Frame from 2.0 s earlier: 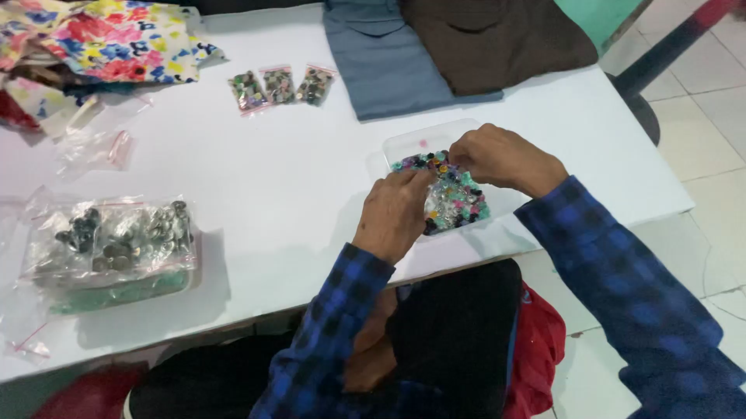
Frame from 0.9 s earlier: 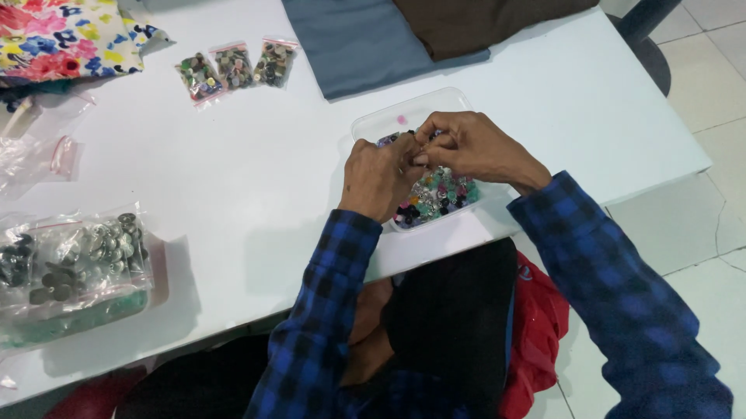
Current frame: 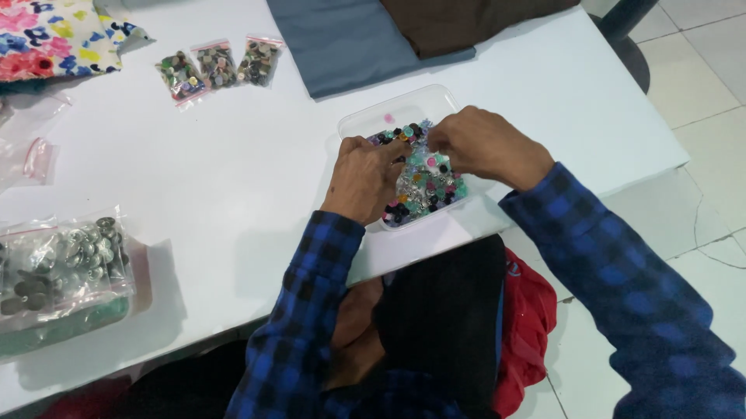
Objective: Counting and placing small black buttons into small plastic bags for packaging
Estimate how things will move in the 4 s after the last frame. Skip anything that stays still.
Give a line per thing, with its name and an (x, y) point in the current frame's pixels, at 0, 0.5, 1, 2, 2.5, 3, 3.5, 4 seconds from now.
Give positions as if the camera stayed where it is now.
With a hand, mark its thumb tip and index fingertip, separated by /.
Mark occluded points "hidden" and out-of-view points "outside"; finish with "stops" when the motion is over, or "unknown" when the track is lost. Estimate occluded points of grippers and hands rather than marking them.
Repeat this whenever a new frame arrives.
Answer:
small black button: hidden hidden (339, 143) (265, 205) (268, 207) stops
small black button: hidden hidden (369, 127) (274, 201) (277, 203) stops
left hand: (401, 165)/(407, 156) (400, 166)/(403, 159) (347, 151)/(337, 135) (269, 215)/(258, 196) (311, 197)/(304, 185) (394, 175)/(402, 162) (394, 170)/(402, 155) (396, 165)/(400, 156)
right hand: (449, 150)/(440, 154) (440, 156)/(434, 152) (364, 135)/(357, 119) (269, 207)/(258, 194) (424, 143)/(413, 141) (431, 165)/(431, 166) (433, 151)/(422, 156) (417, 145)/(415, 142)

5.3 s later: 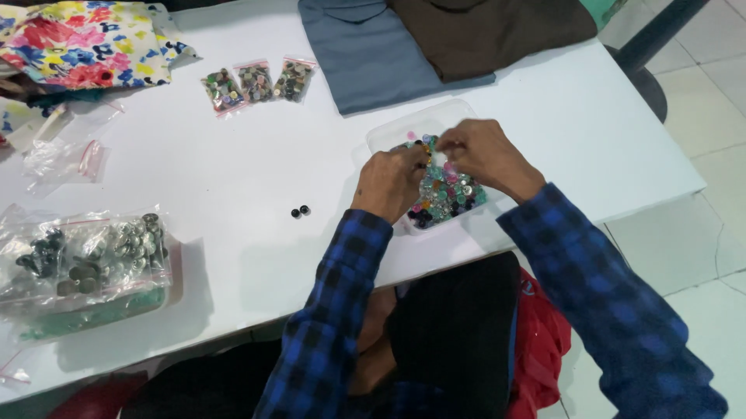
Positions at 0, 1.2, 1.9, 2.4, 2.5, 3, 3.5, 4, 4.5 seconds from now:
small black button: hidden (410, 147) (296, 222) stops
left hand: (421, 169)/(424, 163) (416, 165)/(415, 158) (291, 234)/(286, 222) (291, 233)/(280, 218) (291, 231)/(283, 218) (294, 230)/(288, 226) (299, 236)/(287, 218) (382, 208)/(379, 197) (444, 238)/(424, 232)
right hand: (445, 152)/(439, 147) (423, 157)/(418, 145) (298, 228)/(290, 217) (298, 232)/(296, 201) (297, 230)/(291, 200) (299, 228)/(289, 207) (304, 229)/(299, 202) (435, 159)/(427, 154) (458, 156)/(441, 150)

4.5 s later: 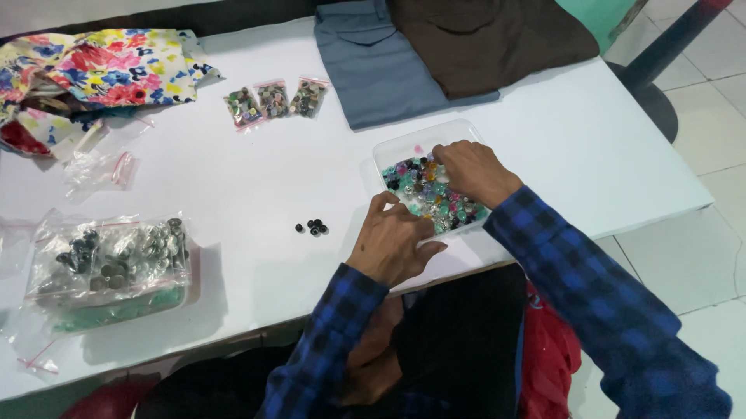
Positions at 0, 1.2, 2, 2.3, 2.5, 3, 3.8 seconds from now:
small black button: hidden hidden hidden (336, 193) (291, 239) (301, 244) (300, 242)
small black button: hidden hidden hidden (360, 205) (311, 242) (311, 240) (322, 230)
left hand: (442, 246)/(423, 240) (411, 168)/(419, 159) (425, 155)/(430, 145) (335, 199)/(327, 189) (292, 246)/(287, 239) (300, 252)/(286, 234) (305, 247)/(294, 229)
right hand: (458, 169)/(442, 163) (464, 161)/(451, 167) (444, 145)/(441, 139) (358, 214)/(349, 205) (313, 252)/(303, 248) (306, 250)/(300, 228) (312, 240)/(303, 225)

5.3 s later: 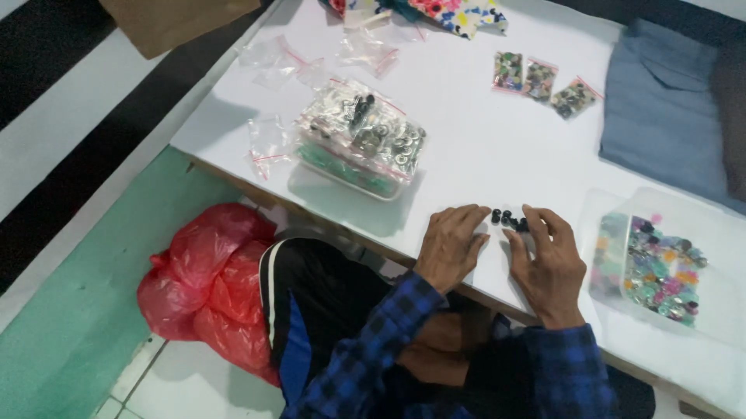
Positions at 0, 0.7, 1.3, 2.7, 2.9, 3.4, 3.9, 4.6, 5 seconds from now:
small clear zip bag with red seal: (268, 140) (268, 140) (270, 157) (508, 252) (507, 255) (505, 249) (500, 242) (522, 276) (502, 265)
left hand: (486, 239)/(491, 210) (262, 176)/(248, 159) (252, 177)/(238, 159) (501, 251)/(483, 216) (501, 249)/(482, 216) (524, 266)/(531, 263) (494, 263)/(507, 258) (510, 293)/(517, 284) (508, 257)/(502, 253)
right hand: (510, 228)/(527, 208) (282, 201)/(269, 177) (276, 195)/(263, 173) (549, 280)/(547, 276) (541, 282)/(534, 278) (525, 280)/(524, 266) (561, 289)/(536, 264) (544, 305)/(540, 278) (553, 273)/(536, 256)

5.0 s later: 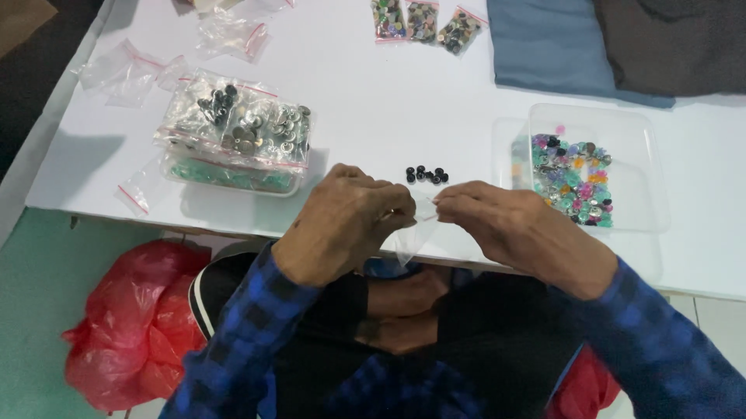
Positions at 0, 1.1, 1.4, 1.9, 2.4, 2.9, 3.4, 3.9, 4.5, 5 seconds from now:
small clear zip bag with red seal: (415, 227) (383, 190) (388, 194) (401, 193) (398, 195) (370, 183) (383, 187) (382, 186) (387, 187) (374, 181)
small black button: (444, 177) (441, 176) (442, 179) (417, 168) hidden hidden hidden hidden hidden hidden
left hand: (412, 218)/(405, 217) (377, 186)/(379, 178) (384, 186)/(384, 179) (400, 183)/(400, 176) (398, 181)/(399, 175) (362, 173)/(361, 166) (375, 178)/(376, 169) (376, 175)/(377, 166) (384, 175)/(385, 163) (366, 173)/(366, 163)
right hand: (455, 222)/(434, 211) (442, 179)/(433, 172) (440, 180)/(431, 176) (420, 172)/(405, 156) (425, 166)/(399, 119) (423, 188)/(419, 167) (443, 175)/(435, 165) (425, 179)/(416, 171) (404, 164)/(389, 146) (424, 160)/(412, 144)

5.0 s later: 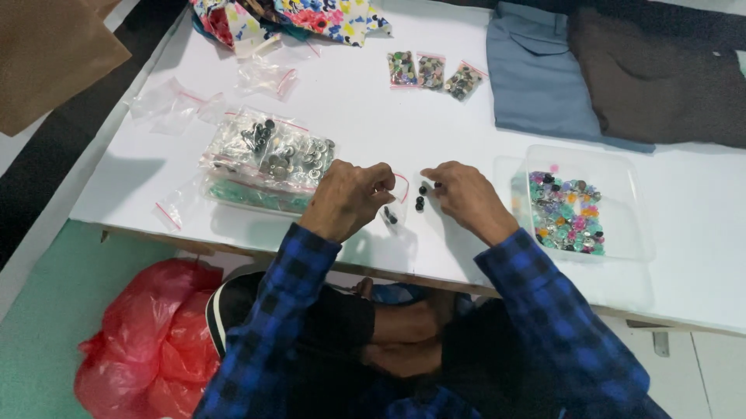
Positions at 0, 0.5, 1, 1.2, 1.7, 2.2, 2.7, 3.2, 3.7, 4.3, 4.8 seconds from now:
small clear zip bag with red seal: (393, 205) (397, 203) (399, 203) (395, 203) (397, 202) (402, 200) (430, 179) stops
small black button: (420, 207) (420, 207) (420, 207) (420, 207) (428, 195) hidden hidden hidden hidden hidden hidden
left hand: (385, 197)/(386, 188) (392, 195)/(394, 184) (393, 196)/(395, 185) (386, 194)/(388, 183) (390, 194)/(391, 184) (396, 194)/(396, 183) (437, 169)/(415, 150) (429, 184)/(416, 164) (429, 181)/(419, 156) (429, 198)/(414, 181) (414, 187)/(390, 176)
right hand: (436, 189)/(426, 175) (435, 179)/(430, 165) (425, 181)/(418, 164) (431, 202)/(422, 188) (433, 198)/(425, 189) (425, 182)/(418, 151) (438, 183)/(446, 138) (442, 159)/(444, 148) (441, 155)/(443, 148) (440, 164)/(445, 156) (441, 166)/(445, 158)

